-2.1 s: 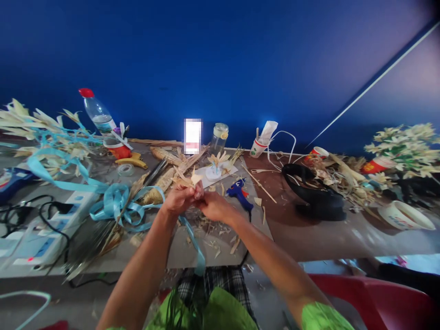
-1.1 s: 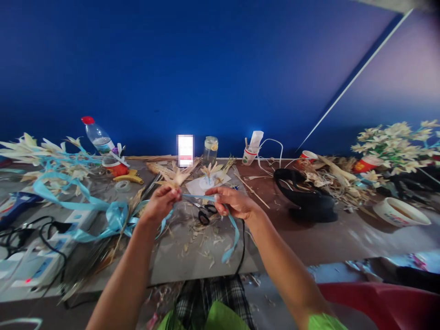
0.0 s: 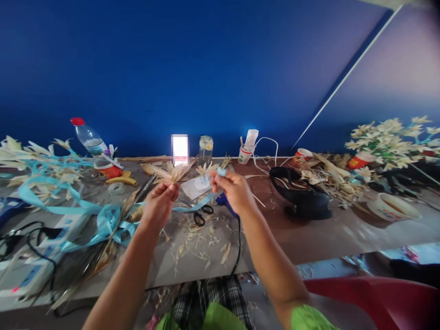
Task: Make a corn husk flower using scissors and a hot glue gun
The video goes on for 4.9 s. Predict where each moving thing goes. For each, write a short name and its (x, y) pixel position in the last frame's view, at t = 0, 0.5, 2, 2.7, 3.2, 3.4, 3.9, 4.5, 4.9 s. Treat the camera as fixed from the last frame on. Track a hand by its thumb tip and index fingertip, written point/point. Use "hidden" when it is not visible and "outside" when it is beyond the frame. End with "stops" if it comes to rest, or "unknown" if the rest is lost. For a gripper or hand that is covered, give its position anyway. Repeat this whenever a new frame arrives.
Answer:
corn husk flower: (173, 174) (186, 182) (188, 188) (183, 186) (185, 188) (183, 188) (181, 187) (179, 184) (181, 183)
short light blue ribbon strip: (206, 199) (194, 198) (195, 203) (202, 204) (200, 206) (199, 206) (196, 206) (194, 202) (194, 203)
blue hot glue gun: (224, 200) (224, 200) (224, 200) (224, 198) (224, 197) (224, 197) (246, 184) (212, 198) (211, 199)
left hand: (175, 186)/(173, 187) (187, 192)/(186, 194) (189, 195)/(187, 195) (187, 194)/(184, 195) (188, 195)/(185, 196) (187, 194)/(184, 196) stops
right hand: (217, 175)/(211, 177) (194, 186)/(193, 190) (192, 193)/(191, 195) (209, 188)/(206, 187) (225, 205)/(231, 201) (225, 208)/(231, 201) (248, 185)/(239, 185) (205, 206)/(204, 206) (204, 206)/(207, 212)

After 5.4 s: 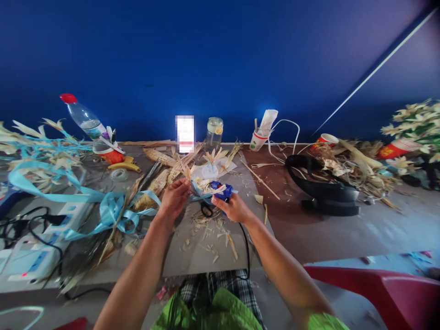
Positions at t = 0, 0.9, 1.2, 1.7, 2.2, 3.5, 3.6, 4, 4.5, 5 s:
corn husk flower: (186, 171) (187, 171) (186, 171) (186, 171) (186, 171) (187, 172) (187, 172) (190, 173) (193, 175) (194, 176)
short light blue ribbon strip: (201, 194) (201, 194) (201, 194) (201, 193) (203, 193) (202, 198) (202, 198) (202, 198) (201, 195) (203, 205)
blue hot glue gun: (222, 192) (226, 190) (227, 189) (225, 190) (231, 191) (240, 182) (238, 184) (239, 189) stops
right hand: (213, 199)/(217, 205) (217, 195)/(216, 200) (217, 195)/(217, 199) (216, 197)/(217, 200) (220, 197)/(220, 199) (237, 190)/(244, 184) (237, 193)/(243, 186) (208, 187)/(211, 179) (194, 186)/(197, 180) (197, 181)/(195, 186)

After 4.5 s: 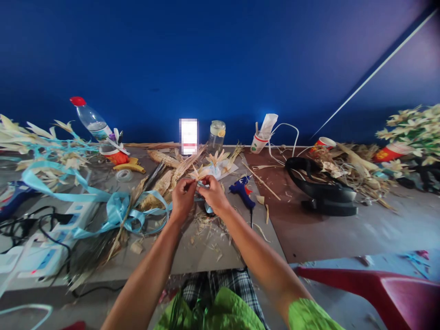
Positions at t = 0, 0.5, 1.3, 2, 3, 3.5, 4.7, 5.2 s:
corn husk flower: (197, 175) (198, 176) (207, 178) (203, 178) (205, 176) (200, 180) (194, 179) (194, 177)
short light blue ribbon strip: (205, 195) (207, 205) (211, 207) (211, 208) (216, 208) (220, 210) hidden hidden
right hand: (198, 187)/(201, 181) (201, 181)/(199, 187) (205, 180)/(206, 186) (202, 184)/(202, 192) (205, 182)/(207, 192) (202, 185)/(209, 196) (202, 188)/(203, 196) (200, 189)/(201, 198)

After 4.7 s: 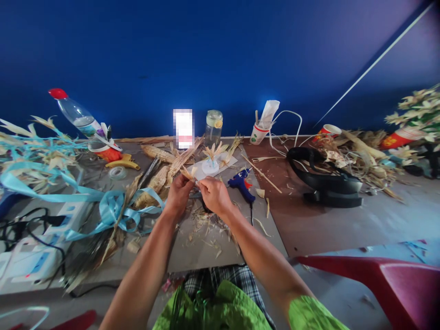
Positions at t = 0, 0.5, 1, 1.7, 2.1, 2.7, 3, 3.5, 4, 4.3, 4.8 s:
left hand: (198, 180)/(196, 176) (196, 179)/(193, 180) (199, 180)/(197, 177) (195, 181)/(196, 182) stops

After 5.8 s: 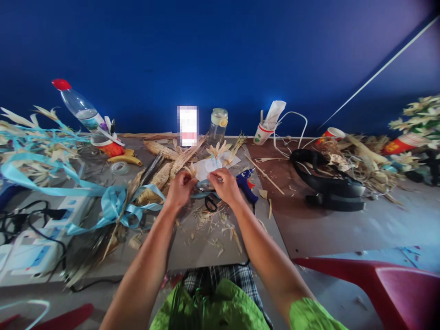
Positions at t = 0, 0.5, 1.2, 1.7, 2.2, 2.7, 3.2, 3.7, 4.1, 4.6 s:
short light blue ribbon strip: (202, 192) (201, 192) (205, 186) (202, 188) (204, 184) (203, 190) (202, 190) (206, 184) (207, 185) (205, 181)
left hand: (199, 179)/(192, 183) (200, 181)/(193, 183) (200, 181)/(194, 183) (198, 179)/(192, 182) (198, 180)/(193, 182) (199, 179)/(194, 181) (200, 179)/(194, 182) (200, 180)/(194, 183) (203, 178)/(198, 182) (201, 182)/(202, 181)
right hand: (209, 176)/(208, 178) (206, 182)/(207, 166) (205, 187)/(202, 182) (206, 176)/(209, 189) (201, 185)/(199, 179) (206, 175)/(207, 187) (206, 176)/(207, 187) (202, 185)/(203, 187) (205, 185)/(203, 186) (201, 185)/(209, 182)

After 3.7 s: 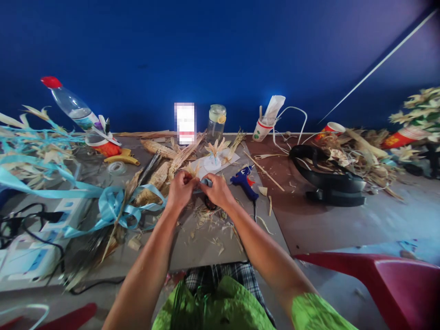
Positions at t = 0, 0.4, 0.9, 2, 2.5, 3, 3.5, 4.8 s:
right hand: (200, 184)/(201, 186) (204, 183)/(201, 185) (200, 184)/(208, 181) (202, 185)/(207, 185) (202, 181)/(210, 179) (203, 181)/(213, 180) (208, 185)/(203, 189) (201, 182)/(206, 182)

